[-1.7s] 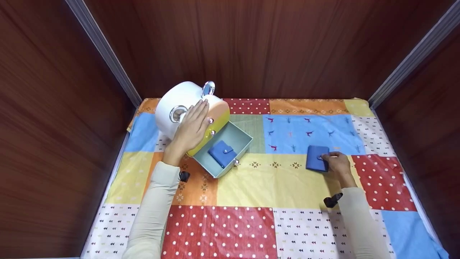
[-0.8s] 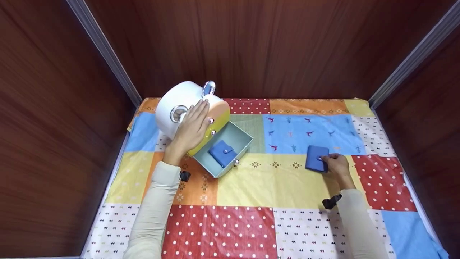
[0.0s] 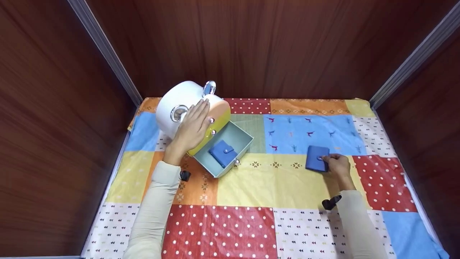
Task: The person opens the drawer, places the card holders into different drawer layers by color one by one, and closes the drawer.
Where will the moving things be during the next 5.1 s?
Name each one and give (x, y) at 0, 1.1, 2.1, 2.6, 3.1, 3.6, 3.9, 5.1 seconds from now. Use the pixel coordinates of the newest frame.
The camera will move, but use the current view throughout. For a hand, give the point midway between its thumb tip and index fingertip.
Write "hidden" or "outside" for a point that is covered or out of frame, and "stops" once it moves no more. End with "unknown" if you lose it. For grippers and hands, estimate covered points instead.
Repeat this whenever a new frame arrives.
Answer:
blue card holder: (317, 158) (317, 153) (314, 147) (311, 144) (308, 142) (305, 140) (303, 140) (293, 137)
right hand: (328, 154) (328, 146) (326, 139) (322, 136) (320, 134) (316, 132) (315, 132) (305, 128)

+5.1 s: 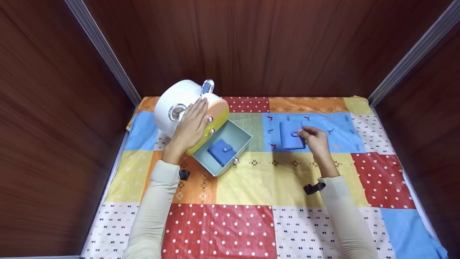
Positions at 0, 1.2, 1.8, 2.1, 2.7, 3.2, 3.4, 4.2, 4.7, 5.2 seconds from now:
blue card holder: (292, 135) (283, 135) (277, 135) (274, 134) (269, 132) (267, 132) (266, 131) (256, 132) (251, 133) (246, 133)
right hand: (304, 126) (294, 126) (288, 125) (285, 124) (279, 122) (278, 121) (277, 121) (267, 122) (261, 123) (255, 123)

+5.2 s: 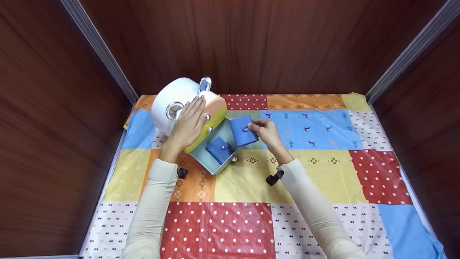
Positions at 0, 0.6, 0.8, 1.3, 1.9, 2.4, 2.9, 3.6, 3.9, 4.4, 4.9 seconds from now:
blue card holder: (244, 131) (239, 132) (237, 132) (234, 135) (231, 137) (228, 138) (226, 139) (224, 141) stops
right hand: (253, 121) (248, 121) (246, 122) (242, 124) (238, 129) (236, 130) (234, 131) (232, 132) stops

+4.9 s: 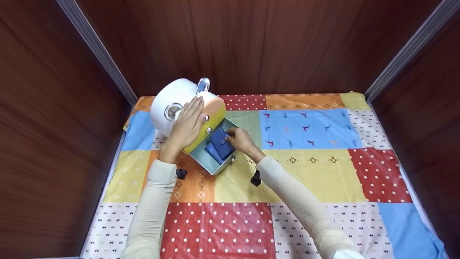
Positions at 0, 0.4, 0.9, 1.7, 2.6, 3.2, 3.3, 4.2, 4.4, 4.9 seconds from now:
right hand: (230, 133) (233, 133) (233, 134) (244, 142) (242, 150) (238, 158) (238, 159) (236, 158) stops

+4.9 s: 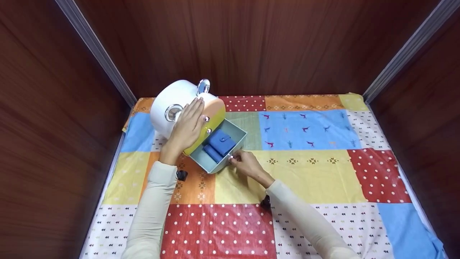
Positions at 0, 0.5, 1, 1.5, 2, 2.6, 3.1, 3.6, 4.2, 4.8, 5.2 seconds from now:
green drawer with silver knob: (218, 147) (217, 146) (216, 145) (214, 144) (213, 143) (212, 142) stops
right hand: (234, 157) (233, 156) (230, 153) (227, 150) (224, 148) (221, 147) (219, 145) (218, 144) (217, 144) (215, 142) (214, 142)

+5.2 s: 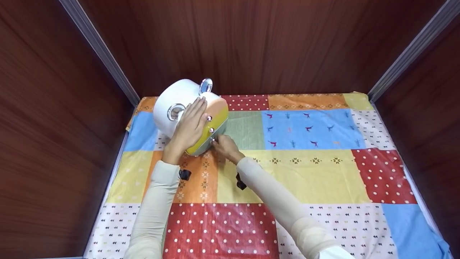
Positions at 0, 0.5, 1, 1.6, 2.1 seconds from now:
right hand: (217, 141) (217, 140) (217, 140) (220, 138) (232, 135)

